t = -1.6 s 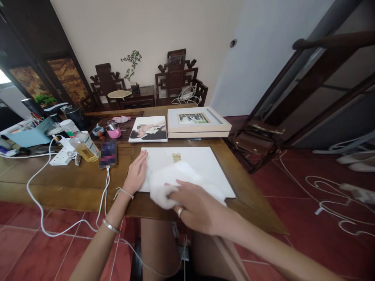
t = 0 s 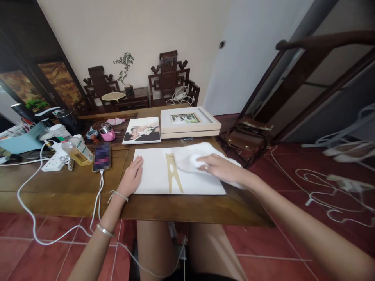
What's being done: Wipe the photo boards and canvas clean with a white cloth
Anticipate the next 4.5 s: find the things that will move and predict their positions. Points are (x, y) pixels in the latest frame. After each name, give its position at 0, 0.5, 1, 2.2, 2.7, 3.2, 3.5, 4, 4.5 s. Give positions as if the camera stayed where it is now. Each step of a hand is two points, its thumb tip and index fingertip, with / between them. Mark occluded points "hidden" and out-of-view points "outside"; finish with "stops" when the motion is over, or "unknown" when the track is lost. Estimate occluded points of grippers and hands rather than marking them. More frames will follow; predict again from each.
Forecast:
white cloth: (202, 162) (208, 171) hidden (185, 177) (173, 153) (171, 180) (168, 156) (175, 180) (153, 153)
right hand: (202, 167)/(193, 166) (215, 188)/(204, 186) unknown

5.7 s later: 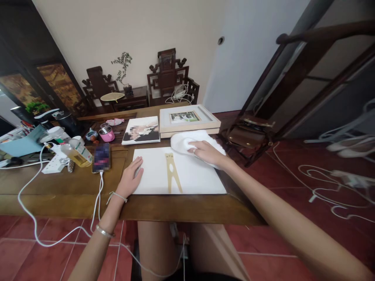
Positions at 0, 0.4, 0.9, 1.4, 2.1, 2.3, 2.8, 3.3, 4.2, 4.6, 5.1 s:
white cloth: (197, 147) (210, 187) (186, 153) (188, 188) (182, 188) (177, 177) (168, 163) (170, 160) (171, 167) (154, 151) (204, 161)
right hand: (191, 149)/(184, 148) (219, 206)/(209, 207) (175, 159)/(170, 160) (190, 214)/(177, 215) (173, 218)/(165, 211) (173, 201)/(164, 199) (154, 186)/(149, 179) (166, 177)/(160, 174) (170, 181)/(164, 180) (145, 153)/(141, 155) (206, 174)/(198, 172)

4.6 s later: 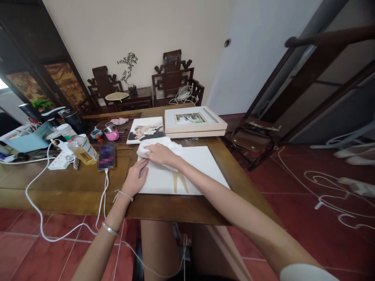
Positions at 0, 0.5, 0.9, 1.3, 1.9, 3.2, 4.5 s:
white cloth: (160, 151) (211, 162) (210, 161) (207, 155) (205, 161) (187, 171) (177, 163)
right hand: (150, 153)/(146, 154) (213, 176)/(204, 173) (211, 165)/(203, 165) (205, 162)/(196, 161) (205, 166)/(198, 166) (180, 191)/(172, 191) (169, 180)/(163, 176)

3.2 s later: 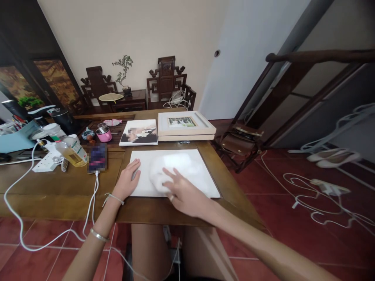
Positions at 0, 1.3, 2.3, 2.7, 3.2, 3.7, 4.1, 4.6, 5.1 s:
white cloth: (178, 173) (169, 166) (161, 156) (160, 152) (212, 191) (193, 151) (211, 194) (183, 154) (184, 192)
right hand: (171, 194)/(163, 194) (160, 182)/(154, 179) (152, 159)/(147, 161) (155, 152)/(151, 155) (217, 211)/(206, 207) (187, 152)/(182, 153) (220, 213)/(211, 214) (172, 155)/(168, 158) (182, 215)/(171, 217)

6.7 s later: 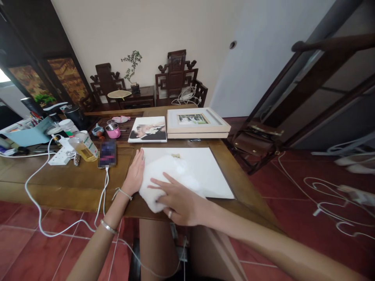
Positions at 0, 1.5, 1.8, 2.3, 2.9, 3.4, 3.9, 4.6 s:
white cloth: (169, 182) (220, 186) (205, 152) (225, 189) (200, 154) (208, 184) (190, 165) (174, 155)
right hand: (167, 210)/(157, 210) (230, 202)/(219, 197) (205, 155)/(199, 157) (232, 204)/(223, 207) (193, 151)/(190, 157) (210, 196)/(198, 191) (177, 178)/(171, 176) (158, 166)/(155, 164)

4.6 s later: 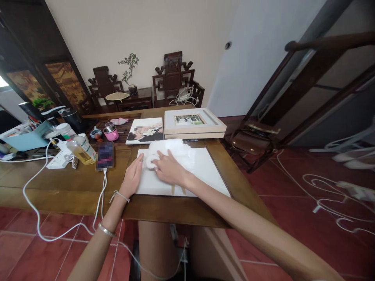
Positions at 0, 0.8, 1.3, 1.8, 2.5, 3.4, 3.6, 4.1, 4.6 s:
white cloth: (171, 156) (165, 154) (205, 154) (209, 170) (190, 192) (187, 174) (208, 160) (166, 156) (227, 175)
left hand: (141, 163)/(145, 155) (149, 170)/(150, 161) (148, 170)/(150, 162) (148, 170)/(150, 162) (148, 170)/(150, 162) (146, 168)/(149, 161) (146, 169)/(150, 163) (140, 168)/(139, 160) (143, 167)/(139, 162)
right hand: (156, 168)/(152, 166) (155, 153)/(150, 156) (200, 153)/(194, 154) (205, 168)/(198, 166) (193, 215)/(179, 219) (190, 189)/(182, 195) (197, 165)/(191, 169) (158, 167)/(153, 168) (220, 193)/(216, 198)

